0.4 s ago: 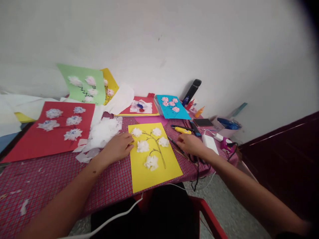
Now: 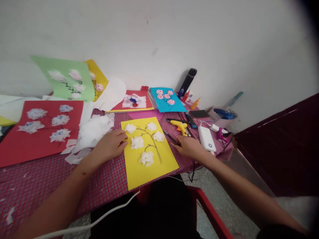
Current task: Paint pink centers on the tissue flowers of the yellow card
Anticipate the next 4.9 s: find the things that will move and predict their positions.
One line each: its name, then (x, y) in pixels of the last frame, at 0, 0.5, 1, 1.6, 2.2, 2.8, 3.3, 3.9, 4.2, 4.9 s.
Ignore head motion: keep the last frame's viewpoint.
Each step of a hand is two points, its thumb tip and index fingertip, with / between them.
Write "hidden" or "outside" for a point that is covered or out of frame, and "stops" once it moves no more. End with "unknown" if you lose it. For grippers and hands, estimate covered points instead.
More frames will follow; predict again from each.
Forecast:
thin wooden paint stick: (173, 145) (173, 145) (182, 145) (160, 115) (144, 100) (140, 103) (139, 104) (142, 102) (142, 102) (141, 104)
right hand: (174, 145)/(178, 145) (181, 149)/(182, 152) (185, 147)/(186, 149) (158, 115)/(157, 111) (148, 94)/(147, 100) (142, 101)/(138, 103) (142, 102)/(138, 104) (147, 99)/(147, 100) (146, 100)/(145, 102) (142, 102)/(139, 104)

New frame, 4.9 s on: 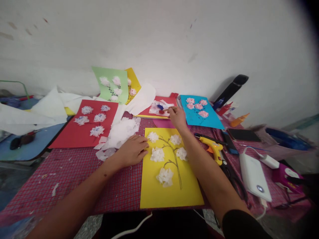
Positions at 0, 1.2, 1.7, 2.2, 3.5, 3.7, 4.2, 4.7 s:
thin wooden paint stick: (167, 111) (170, 110) (174, 111) (164, 131) stops
right hand: (169, 109)/(166, 111) (175, 107)/(175, 109) (184, 109)/(183, 110) (169, 128)/(169, 132) (166, 132)/(164, 133) stops

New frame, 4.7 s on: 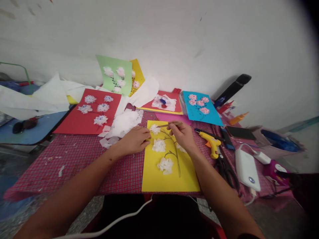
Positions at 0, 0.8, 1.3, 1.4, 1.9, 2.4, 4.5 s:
thin wooden paint stick: (166, 125) (166, 125) (167, 125) (166, 126) (168, 125) (166, 125) (179, 112)
right hand: (170, 124)/(167, 125) (169, 124)/(167, 126) (170, 124)/(168, 125) (170, 125)/(168, 126) (171, 124)/(169, 125) (170, 125)/(167, 125) (184, 113)/(179, 110)

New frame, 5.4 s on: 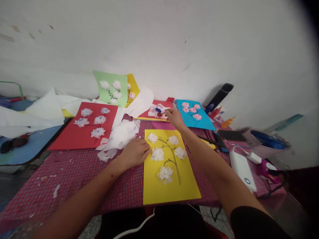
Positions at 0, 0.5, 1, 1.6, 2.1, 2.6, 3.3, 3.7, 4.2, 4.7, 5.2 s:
thin wooden paint stick: (164, 113) (164, 113) (162, 114) (163, 115) (163, 115) (164, 114) (166, 113) (161, 123) (164, 121) (151, 138) (151, 146)
left hand: (150, 150)/(147, 152) (149, 150)/(147, 152) (150, 151)/(147, 152) (150, 150)/(147, 152) (150, 150)/(146, 153) (149, 150)/(147, 152) (149, 150)/(148, 152) (150, 139)/(152, 137) (149, 136)/(152, 136) (153, 142)/(153, 144) (154, 141)/(152, 143)
right hand: (166, 112)/(163, 113) (166, 113)/(162, 112) (164, 115)/(162, 114) (164, 116)/(162, 115) (164, 118)/(162, 117) (165, 115)/(162, 115) (169, 112)/(165, 113) (160, 129)/(156, 122) (163, 127)/(159, 122) (148, 159)/(142, 145) (221, 136)/(223, 130)

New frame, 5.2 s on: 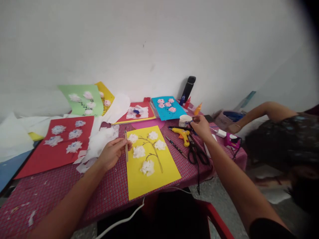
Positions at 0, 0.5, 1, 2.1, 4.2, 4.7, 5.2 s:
small white paper cup: (185, 121) (185, 121) (185, 119) (146, 110) (143, 110) stops
right hand: (191, 122)/(193, 117) (191, 123)/(190, 121) (190, 120)/(189, 121) (149, 108)/(149, 110) (147, 109)/(147, 109) stops

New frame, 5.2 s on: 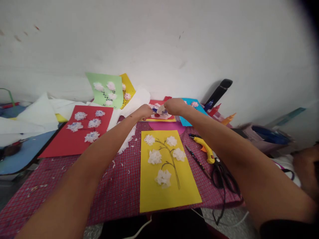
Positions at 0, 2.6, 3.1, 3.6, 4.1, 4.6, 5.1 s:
small white paper cup: (162, 110) (163, 107) (169, 107) (215, 119) (228, 120) (218, 120) (218, 120)
right hand: (168, 111)/(167, 110) (168, 106)/(167, 105) (174, 105)/(174, 105) (224, 118)/(222, 119) (235, 122)/(233, 122) (223, 118)/(222, 119) (222, 120)/(223, 122)

